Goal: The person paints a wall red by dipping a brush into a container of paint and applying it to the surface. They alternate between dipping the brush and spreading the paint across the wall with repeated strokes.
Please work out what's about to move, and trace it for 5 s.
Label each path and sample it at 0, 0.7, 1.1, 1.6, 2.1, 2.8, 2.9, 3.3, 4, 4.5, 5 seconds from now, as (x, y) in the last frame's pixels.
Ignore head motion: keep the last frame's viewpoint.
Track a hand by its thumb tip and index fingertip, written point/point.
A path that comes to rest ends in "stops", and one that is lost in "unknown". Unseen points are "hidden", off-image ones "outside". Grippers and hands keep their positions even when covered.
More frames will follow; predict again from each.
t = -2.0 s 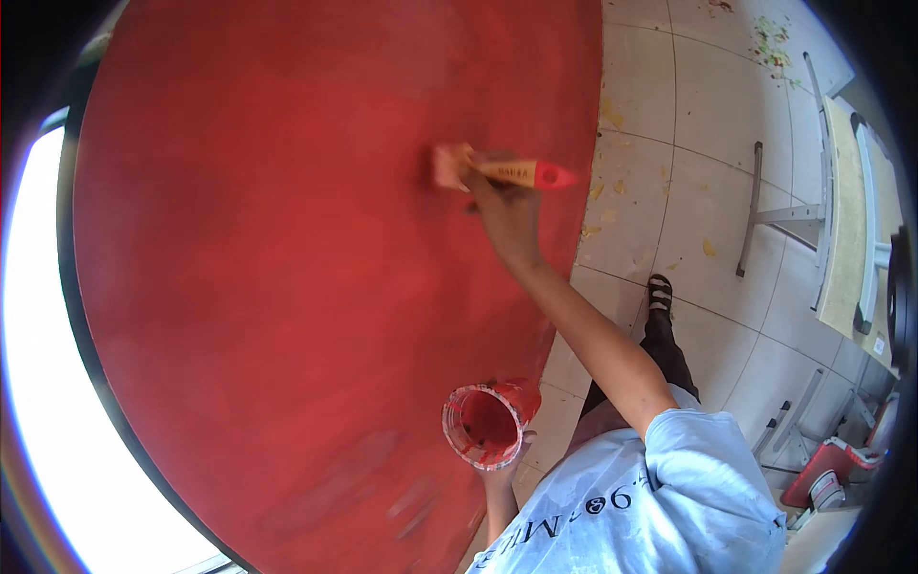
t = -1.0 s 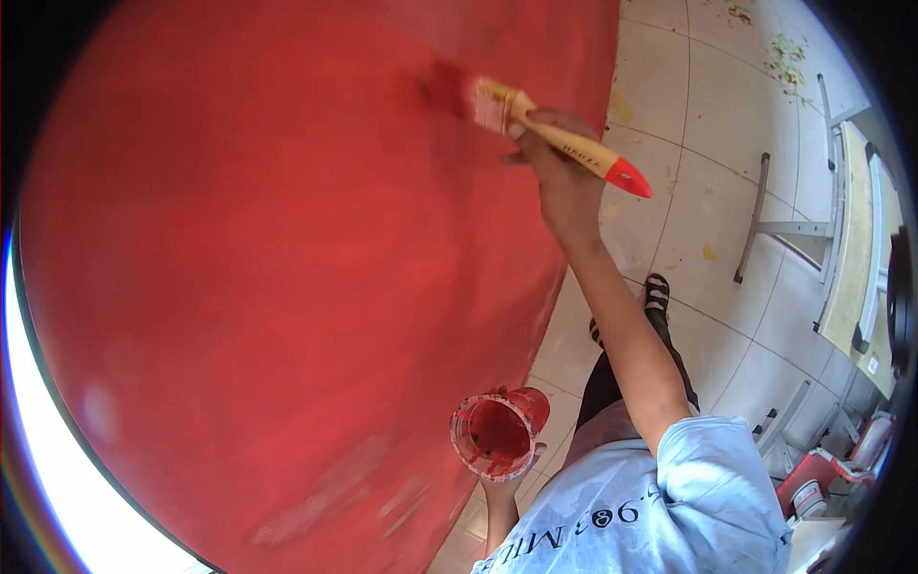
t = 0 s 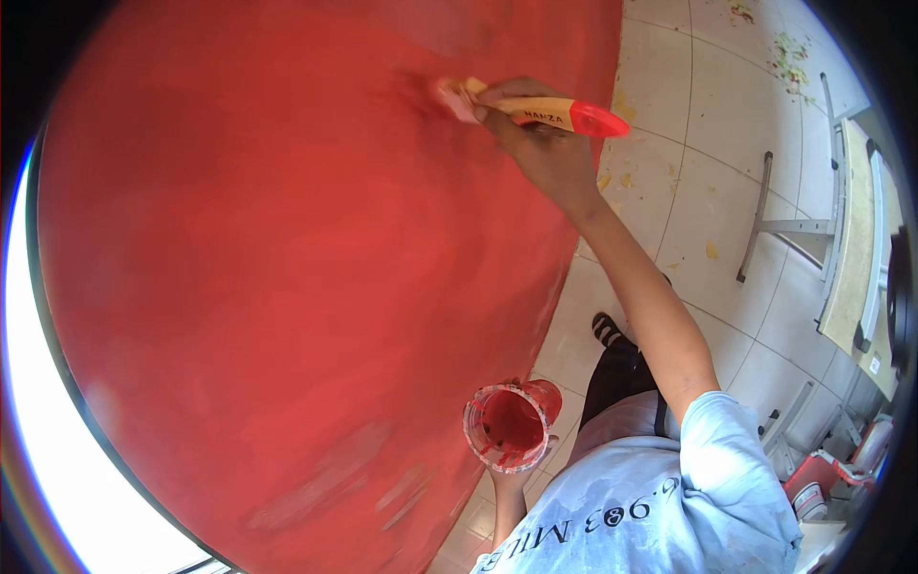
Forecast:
wooden paintbrush with red tip: (516, 109) (552, 115) (415, 12) (440, 99) (605, 306) (495, 462) (496, 456) (516, 446) (372, 499) (466, 392) (482, 390)
plastic cup of red paint: (511, 422) (513, 414) (519, 410) (497, 432) (495, 425) (519, 424) (523, 422) (514, 419) (444, 444) (464, 458) (471, 475)
left hand: (556, 442)/(498, 401) (561, 432)/(499, 388) (563, 428)/(498, 389) (545, 452)/(480, 405) (533, 447)/(473, 405) (548, 438)/(500, 401) (547, 433)/(505, 399) (547, 436)/(483, 398) (493, 453)/(405, 434) (496, 466)/(451, 446) (505, 483)/(454, 461)
right hand: (485, 115)/(489, 104) (534, 109)/(539, 101) (357, 3)/outside (376, 95)/(406, 60) (599, 311)/(610, 289) (503, 469)/(491, 463) (508, 461)/(494, 456) (510, 451)/(510, 436) (368, 519)/(362, 491) (451, 391)/(458, 374) (465, 384)/(472, 365)

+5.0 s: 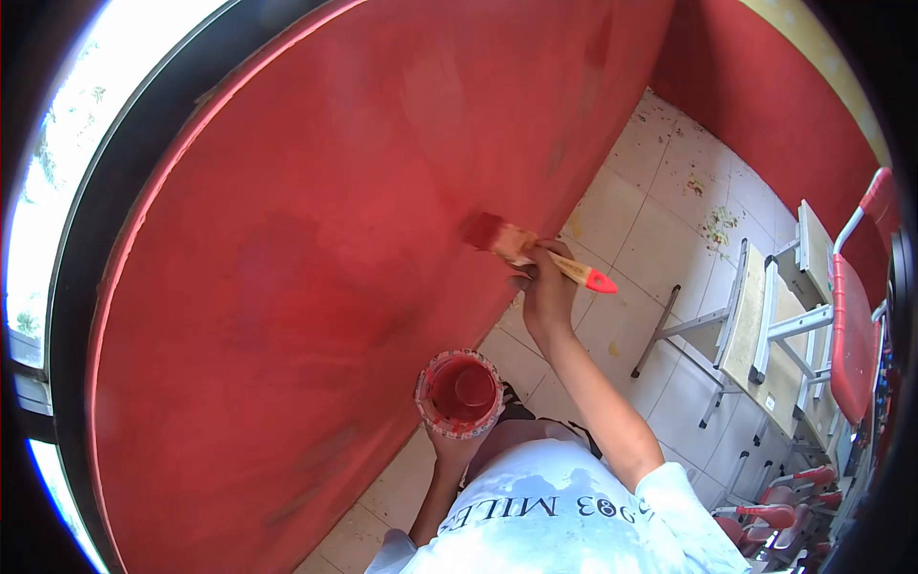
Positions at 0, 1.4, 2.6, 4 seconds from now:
wooden paintbrush with red tip: (538, 253) (503, 154) (554, 121) (575, 115)
plastic cup of red paint: (460, 393) (422, 438) (452, 394) (470, 384)
left hand: (498, 406)/(446, 371) (449, 465)/(413, 412) (472, 424)/(440, 367) (488, 417)/(459, 356)
right hand: (535, 236)/(536, 231) (447, 119)/(456, 116) (530, 90)/(534, 81) (559, 95)/(557, 85)

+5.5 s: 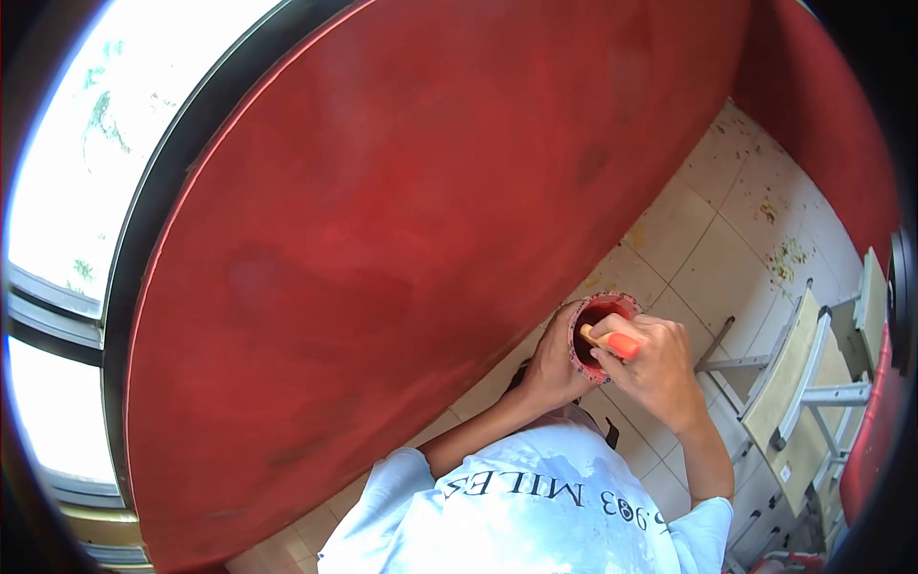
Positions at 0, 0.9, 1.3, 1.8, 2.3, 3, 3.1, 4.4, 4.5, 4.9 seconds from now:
wooden paintbrush with red tip: (604, 340) (693, 273) (682, 294) (670, 316) (653, 371) (650, 357) (651, 345) (591, 243) (594, 228) (599, 214)
plastic cup of red paint: (602, 334) (647, 275) (630, 290) (615, 308) (594, 354) (588, 346) (587, 338) (473, 361) stops
left hand: (615, 357)/(601, 303) (657, 302)/(644, 248) (646, 315)/(634, 266) (633, 333)/(627, 289) (607, 382)/(608, 337) (609, 371)/(607, 333) (608, 364)/(600, 315) (500, 385)/(475, 342) stops
right hand: (602, 349)/(608, 336) (680, 274)/(690, 266) (672, 297)/(683, 288) (658, 317)/(667, 309) (639, 371)/(648, 364) (639, 357)/(647, 348) (646, 345)/(652, 334) (588, 226)/(586, 228) (588, 218)/(584, 221) (593, 202)/(592, 201)

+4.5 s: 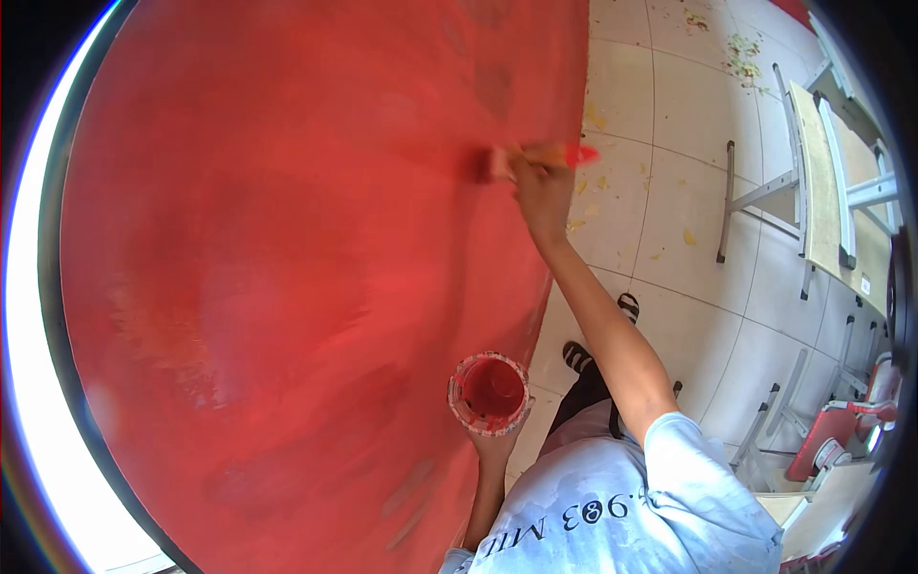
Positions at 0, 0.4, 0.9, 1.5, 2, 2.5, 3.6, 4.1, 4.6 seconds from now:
wooden paintbrush with red tip: (531, 161) (525, 141) (471, 79) (479, 101) (512, 143) (522, 126) (607, 285) (700, 387) (681, 339)
plastic cup of red paint: (489, 393) (491, 394) (483, 349) (466, 343) (493, 362) (496, 408) (490, 448) (512, 459) (585, 428)
left hand: (533, 397)/(480, 371) (532, 397)/(482, 373) (521, 365)/(456, 328) (501, 354)/(440, 324) (527, 379)/(468, 340) (535, 419)/(476, 391) (525, 462)/(473, 433) (539, 476)/(512, 438) (605, 439)/(579, 408)
right hand: (515, 155)/(514, 160) (508, 132)/(508, 131) (454, 71)/(457, 65) (455, 85)/(460, 74) (488, 136)/(497, 131) (503, 116)/(506, 112) (600, 282)/(603, 276) (702, 386)/(708, 378) (685, 341)/(685, 330)

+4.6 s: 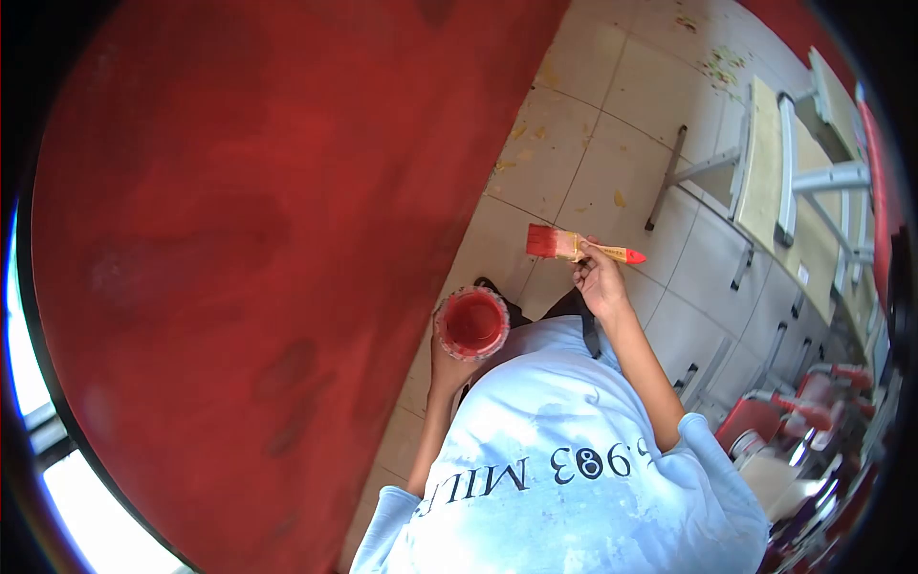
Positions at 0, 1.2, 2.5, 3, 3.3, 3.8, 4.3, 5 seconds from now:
wooden paintbrush with red tip: (582, 247) (658, 298) (444, 349) (501, 276) (506, 253) (494, 239) (505, 249) (509, 242)
plastic cup of red paint: (472, 323) (611, 296) (407, 358) (455, 291) (463, 267) (463, 246) (480, 248) (472, 247)
left hand: (492, 338)/(467, 301) (636, 322)/(591, 275) (426, 372)/(391, 340) (475, 303)/(450, 273) (482, 277)/(461, 253) (479, 255)/(464, 237) (494, 258)/(484, 243) (485, 254)/(472, 241)
right hand: (586, 248)/(589, 240) (656, 308)/(645, 296) (445, 357)/(447, 332) (508, 278)/(508, 265) (514, 255)/(512, 243) (501, 242)/(500, 230) (508, 252)/(509, 241) (512, 243)/(510, 235)

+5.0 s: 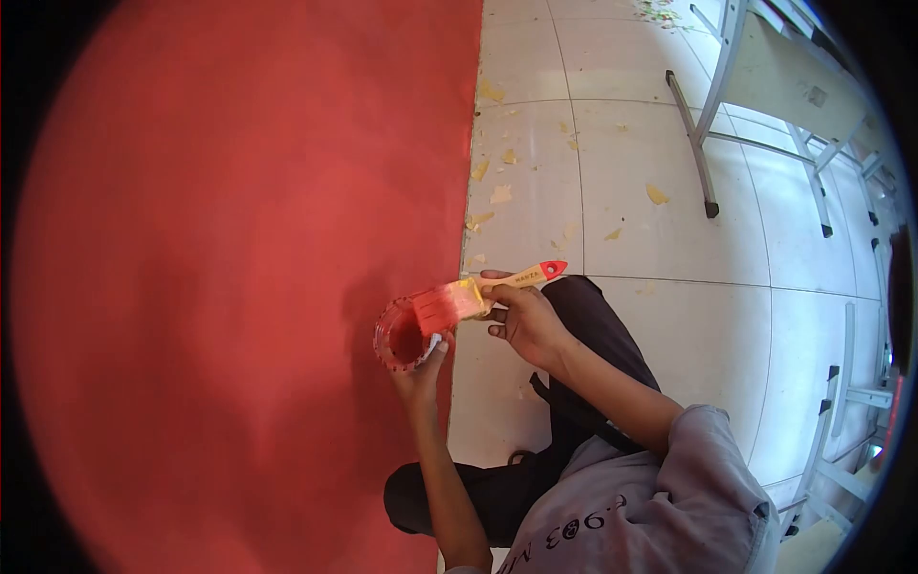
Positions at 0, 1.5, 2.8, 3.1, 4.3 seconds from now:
wooden paintbrush with red tip: (485, 291) (427, 154) (462, 192) (414, 128) (448, 178)
plastic cup of red paint: (409, 333) (405, 300) (396, 276) stops
left hand: (443, 340)/(407, 319) (447, 298)/(391, 292) (441, 276)/(381, 267) (442, 286)/(388, 276) (437, 282)/(381, 278)
right hand: (490, 290)/(483, 278) (417, 156)/(419, 152) (456, 191)/(458, 187) (403, 131)/(405, 127) (440, 178)/(442, 175)

